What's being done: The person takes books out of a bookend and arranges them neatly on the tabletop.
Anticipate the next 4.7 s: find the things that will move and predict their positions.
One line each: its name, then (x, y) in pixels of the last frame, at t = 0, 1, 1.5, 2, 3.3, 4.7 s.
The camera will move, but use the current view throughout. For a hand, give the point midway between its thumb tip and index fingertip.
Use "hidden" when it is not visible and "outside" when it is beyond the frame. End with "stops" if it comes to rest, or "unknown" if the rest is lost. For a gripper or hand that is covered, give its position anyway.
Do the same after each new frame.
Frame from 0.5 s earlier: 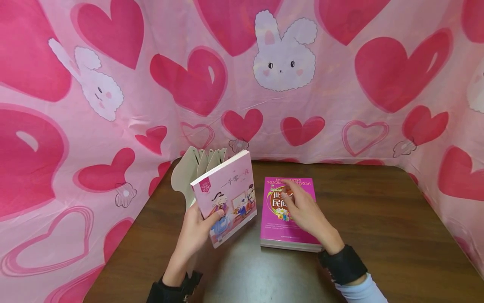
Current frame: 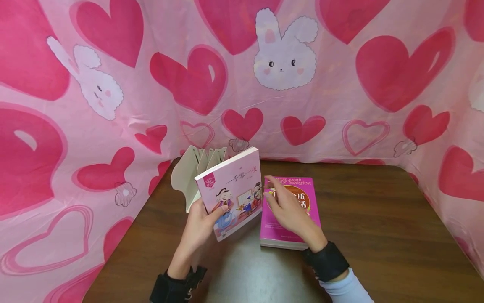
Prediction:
light pink illustrated storybook: (231, 194) (237, 193) (243, 193) (251, 195) (279, 200) (291, 206)
left hand: (226, 198) (221, 192) (224, 187) (228, 189) (256, 189) (270, 196)
right hand: (264, 187) (260, 187) (265, 187) (272, 190) (298, 200) (311, 204)

